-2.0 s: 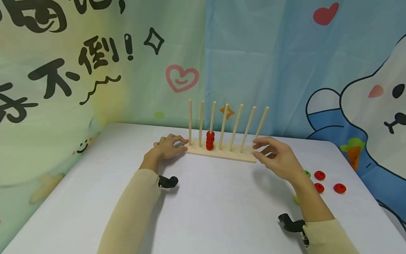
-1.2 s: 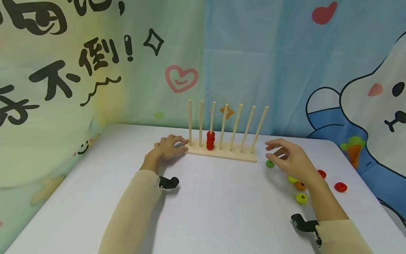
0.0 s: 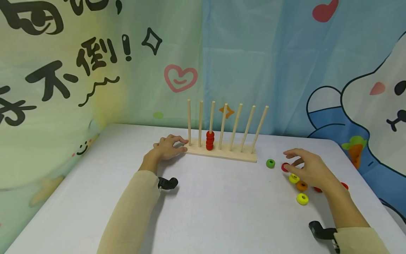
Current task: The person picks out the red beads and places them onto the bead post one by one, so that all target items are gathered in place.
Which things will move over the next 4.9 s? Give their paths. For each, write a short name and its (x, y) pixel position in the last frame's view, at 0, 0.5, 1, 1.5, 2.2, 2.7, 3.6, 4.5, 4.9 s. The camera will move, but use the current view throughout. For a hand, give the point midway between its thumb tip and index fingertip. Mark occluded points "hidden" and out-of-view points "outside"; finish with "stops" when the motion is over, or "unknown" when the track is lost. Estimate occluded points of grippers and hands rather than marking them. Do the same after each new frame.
red wooden bead: (285, 167) (285, 167) (284, 167) (285, 162) (282, 157) (273, 156) (253, 151) (237, 147) (230, 142)
right hand: (286, 160) (285, 163) (283, 167) (285, 162) (280, 156) (273, 156) (253, 152) (238, 148) (232, 144)

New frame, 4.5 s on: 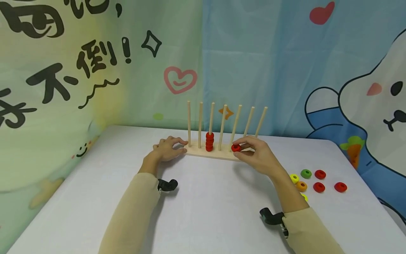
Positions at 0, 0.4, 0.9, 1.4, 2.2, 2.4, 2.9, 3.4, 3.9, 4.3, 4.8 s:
red wooden bead: (236, 148) (229, 143) (223, 138) (220, 127) (217, 108) (216, 106) (215, 102) (210, 131) stops
right hand: (237, 149) (232, 144) (225, 140) (222, 129) (218, 110) (217, 108) (216, 105) (216, 104) (215, 114) (217, 123) (222, 135)

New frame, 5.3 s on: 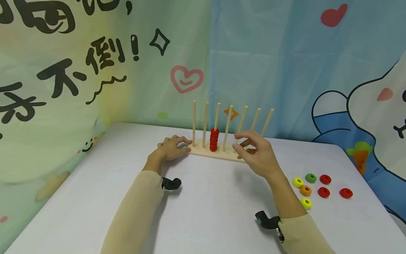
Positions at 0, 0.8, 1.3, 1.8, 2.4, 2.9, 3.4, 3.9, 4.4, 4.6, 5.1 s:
right hand: (237, 142) (258, 152) (270, 158) (286, 161) (305, 165) (315, 169) (321, 180) (324, 188) (323, 190) (323, 189) (322, 184)

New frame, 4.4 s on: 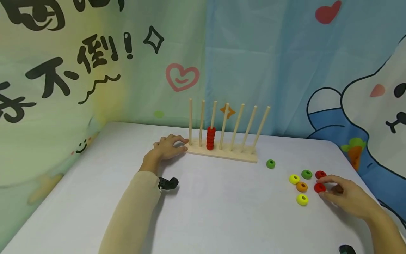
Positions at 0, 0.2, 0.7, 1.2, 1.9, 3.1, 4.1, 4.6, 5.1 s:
red wooden bead: (320, 188) (319, 186) (322, 181) (314, 172) (296, 164) (263, 154) (241, 147) (231, 144) (222, 139)
right hand: (319, 186) (319, 185) (318, 180) (311, 172) (294, 163) (263, 154) (242, 148) (232, 145) (224, 139)

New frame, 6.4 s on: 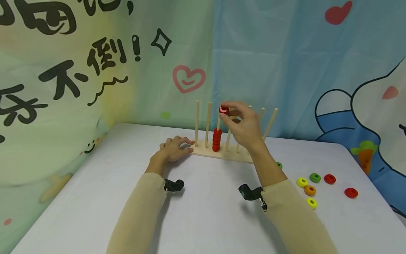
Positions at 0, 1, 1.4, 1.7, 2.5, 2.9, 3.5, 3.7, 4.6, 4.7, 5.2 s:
red wooden bead: (224, 109) (218, 126) stops
right hand: (227, 111) (225, 103) (227, 106) (229, 110) (248, 128) (256, 136) (270, 144) (277, 145) (304, 154) (307, 156) (318, 163)

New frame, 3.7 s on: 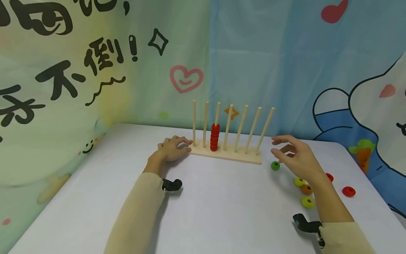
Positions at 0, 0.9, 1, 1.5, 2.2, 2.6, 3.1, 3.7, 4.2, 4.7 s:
red wooden bead: (349, 191) (349, 191) (349, 191) (349, 191) (349, 191) (349, 191) (349, 191) (348, 189) (345, 182) (341, 175)
right hand: (275, 144) (301, 153) (304, 155) (315, 162) (332, 167) (338, 172) (342, 177) (342, 186) (339, 178) (335, 171)

